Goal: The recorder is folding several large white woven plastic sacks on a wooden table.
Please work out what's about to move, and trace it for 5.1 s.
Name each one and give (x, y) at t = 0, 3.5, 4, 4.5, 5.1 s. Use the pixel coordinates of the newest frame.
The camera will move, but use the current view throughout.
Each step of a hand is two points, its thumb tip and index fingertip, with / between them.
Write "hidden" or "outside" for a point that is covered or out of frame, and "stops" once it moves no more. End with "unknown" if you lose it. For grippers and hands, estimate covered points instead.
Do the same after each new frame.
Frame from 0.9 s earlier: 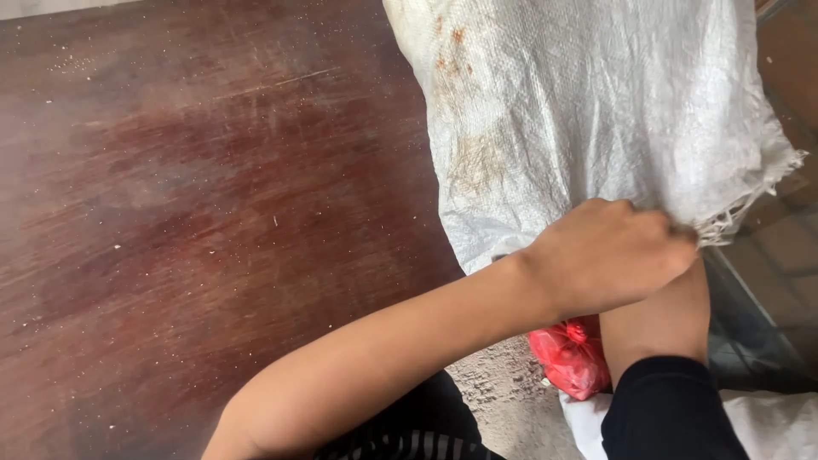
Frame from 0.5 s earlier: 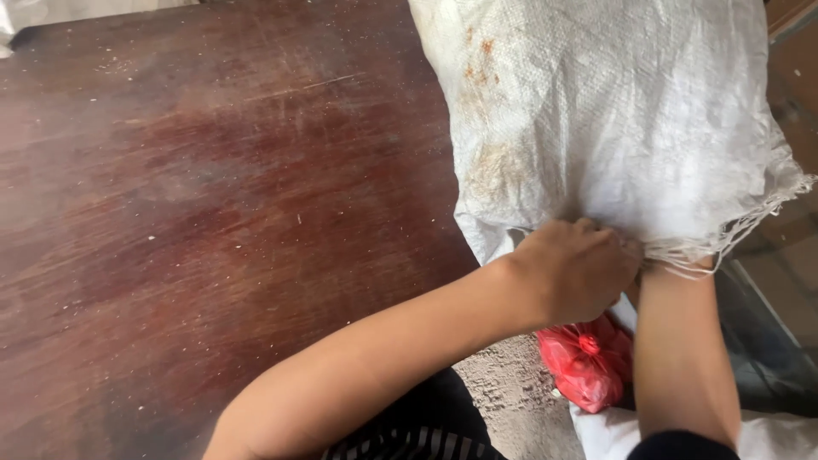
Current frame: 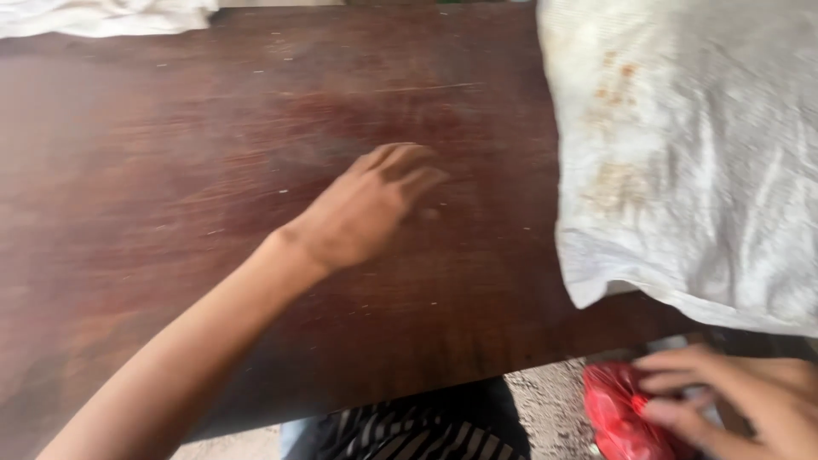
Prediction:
white woven sack with blue print: hidden (253, 108) (285, 145) (240, 201) (251, 231)
left hand: (434, 220)/(452, 173) (164, 117)/(140, 77) (313, 243)/(238, 270) (422, 366)/(391, 351) (300, 250)/(249, 217)

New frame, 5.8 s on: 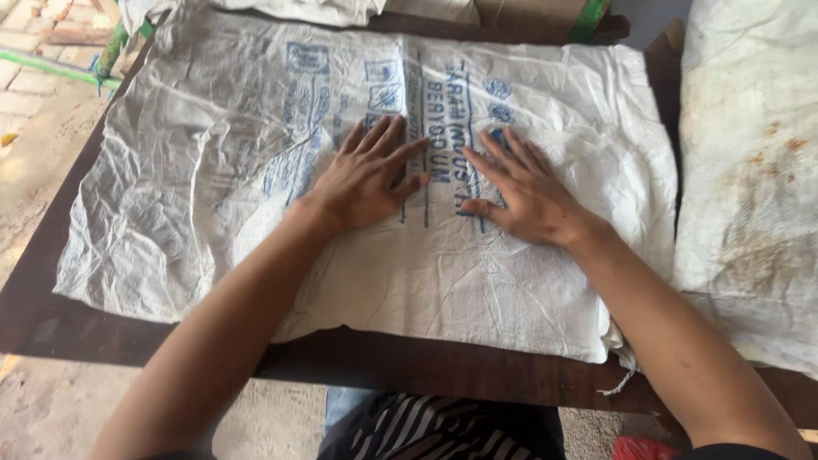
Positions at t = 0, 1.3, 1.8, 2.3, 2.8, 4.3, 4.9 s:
white woven sack with blue print: (377, 198) (377, 200) (378, 191) (383, 200) (439, 199) (468, 195) (458, 195)
left hand: (425, 174)/(422, 133) (166, 124)/(131, 117) (143, 118)/(109, 104) (180, 106)/(166, 73) (343, 137)/(342, 102) (385, 84)/(362, 51) (359, 101)/(340, 101)
right hand: (467, 209)/(465, 147) (460, 212)/(463, 151) (460, 213)/(464, 152) (456, 213)/(460, 152) (455, 213)/(460, 153) (503, 159)/(516, 173) (512, 155)/(507, 150)

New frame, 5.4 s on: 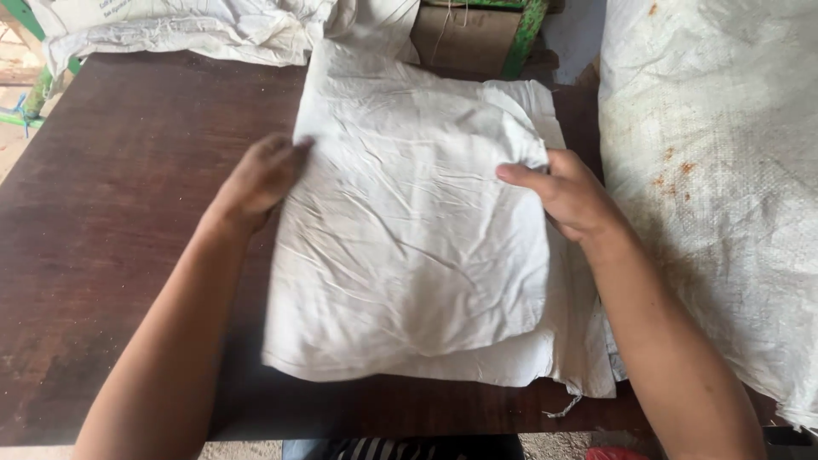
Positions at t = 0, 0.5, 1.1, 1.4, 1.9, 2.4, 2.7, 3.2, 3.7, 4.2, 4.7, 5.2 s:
left hand: (287, 117)/(270, 130) (321, 140)/(326, 139) (315, 153)/(290, 138) (299, 114)/(288, 133) (298, 138)/(278, 129) (315, 127)/(281, 81) (377, 221)/(369, 154) (376, 206)/(365, 157) (356, 184)/(346, 142) (358, 182)/(345, 141) (349, 214)/(357, 187) (292, 383)/(327, 318)
right hand: (499, 177)/(498, 171) (528, 193)/(524, 178) (516, 203)/(515, 159) (515, 206)/(519, 162) (534, 182)/(539, 160) (523, 212)/(566, 154) (484, 244)/(489, 186) (478, 273)/(487, 203) (475, 260)/(468, 229) (395, 389)/(364, 294) (401, 401)/(364, 309) (402, 405)/(363, 309)

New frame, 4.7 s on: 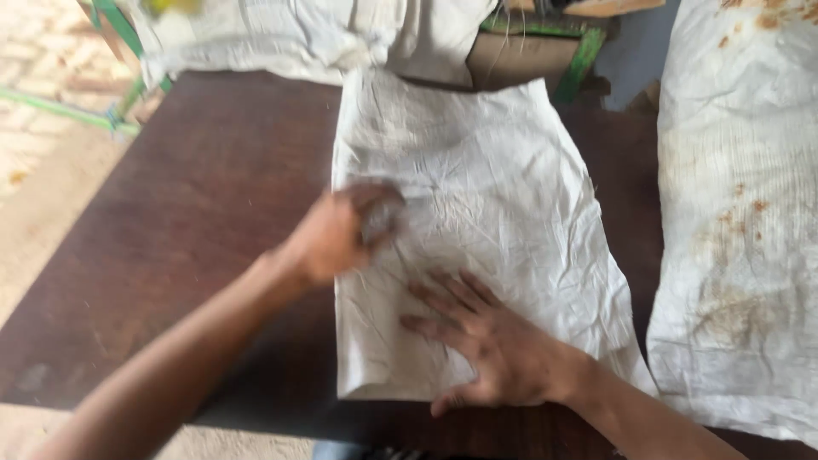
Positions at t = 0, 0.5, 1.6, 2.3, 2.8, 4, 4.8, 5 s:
white woven sack with blue print: (473, 243) (465, 232) (461, 234) (467, 233) (467, 231) (412, 229) (432, 215) (440, 210)
left hand: (395, 222)/(403, 196) (331, 381)/(369, 321) (323, 408)/(343, 370) (366, 222)/(362, 204) (406, 202)/(403, 159) (335, 172)/(314, 185) (259, 142)/(238, 167) (292, 167)/(244, 182)
right hand: (435, 411)/(404, 315) (436, 414)/(402, 315) (436, 409)/(398, 318) (434, 406)/(397, 316) (437, 403)/(397, 310) (480, 334)/(468, 292) (497, 309)/(519, 256) (521, 286)/(544, 228)

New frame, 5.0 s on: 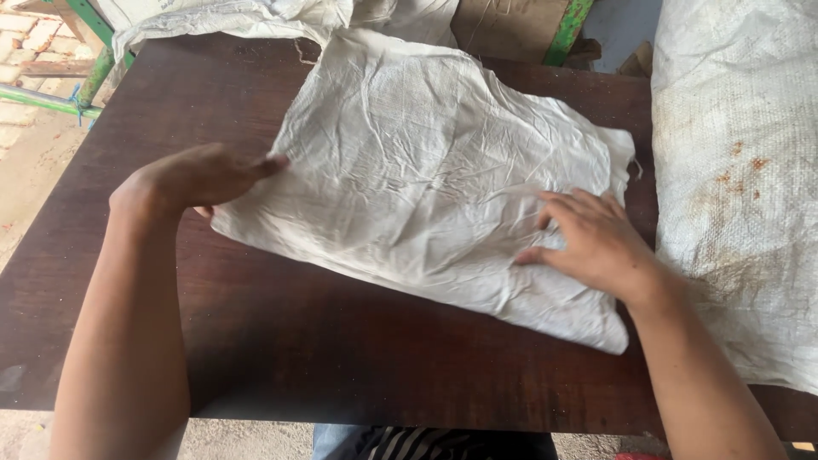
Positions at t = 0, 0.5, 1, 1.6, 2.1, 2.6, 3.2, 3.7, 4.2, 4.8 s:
white woven sack with blue print: (428, 192) (457, 185) (446, 178) (435, 180) (431, 179) (434, 178) (431, 178) (434, 177) (429, 178) (435, 174)
left hand: (272, 153)/(224, 171) (337, 242)/(317, 233) (310, 137)/(269, 121) (307, 153)/(281, 117) (397, 170)/(365, 120) (431, 221)/(412, 162) (332, 166)/(269, 108) (307, 137)/(241, 97) (297, 136)/(253, 96) (258, 85)/(288, 112)
right hand: (514, 265)/(536, 205) (551, 226)/(564, 190) (452, 311)/(422, 251) (438, 315)/(417, 265) (436, 300)/(428, 285) (437, 303)/(426, 277) (435, 304)/(420, 280) (434, 304)/(422, 282) (428, 323)/(422, 284) (430, 313)/(424, 285)

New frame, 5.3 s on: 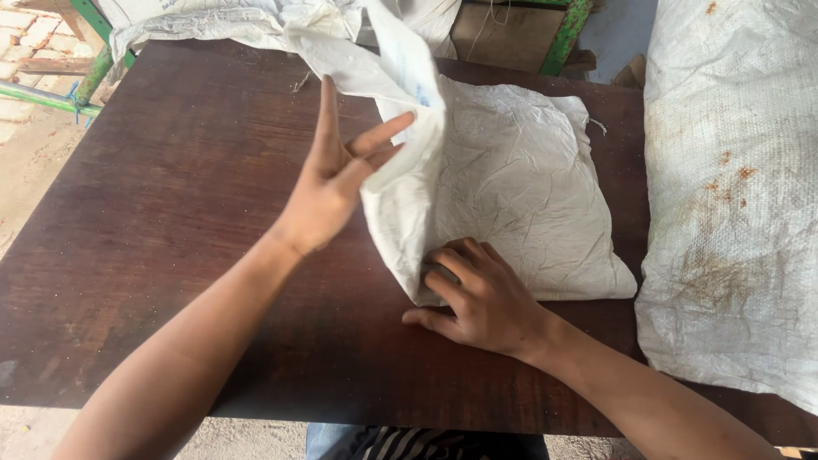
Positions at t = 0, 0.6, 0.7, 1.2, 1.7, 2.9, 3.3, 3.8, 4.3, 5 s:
white woven sack with blue print: (479, 185) (482, 178) (489, 178) (483, 183) (450, 184) (456, 134) (431, 130) (437, 146) (439, 131) (443, 155)
left hand: (372, 169)/(325, 76) (427, 229)/(441, 170) (436, 238)/(450, 184) (428, 234)/(437, 200) (359, 149)/(290, 106) (344, 134)/(325, 114) (319, 116)/(297, 117) (345, 161)/(331, 131) (349, 150)/(301, 102) (341, 164)/(325, 145)
right hand: (408, 335)/(431, 285) (427, 298)/(434, 276) (433, 294)/(439, 266) (467, 251)/(484, 205) (508, 254)/(491, 208) (597, 163)/(601, 154) (563, 171)/(558, 165) (559, 173)/(569, 168) (563, 170)/(585, 143) (565, 184)/(551, 178)

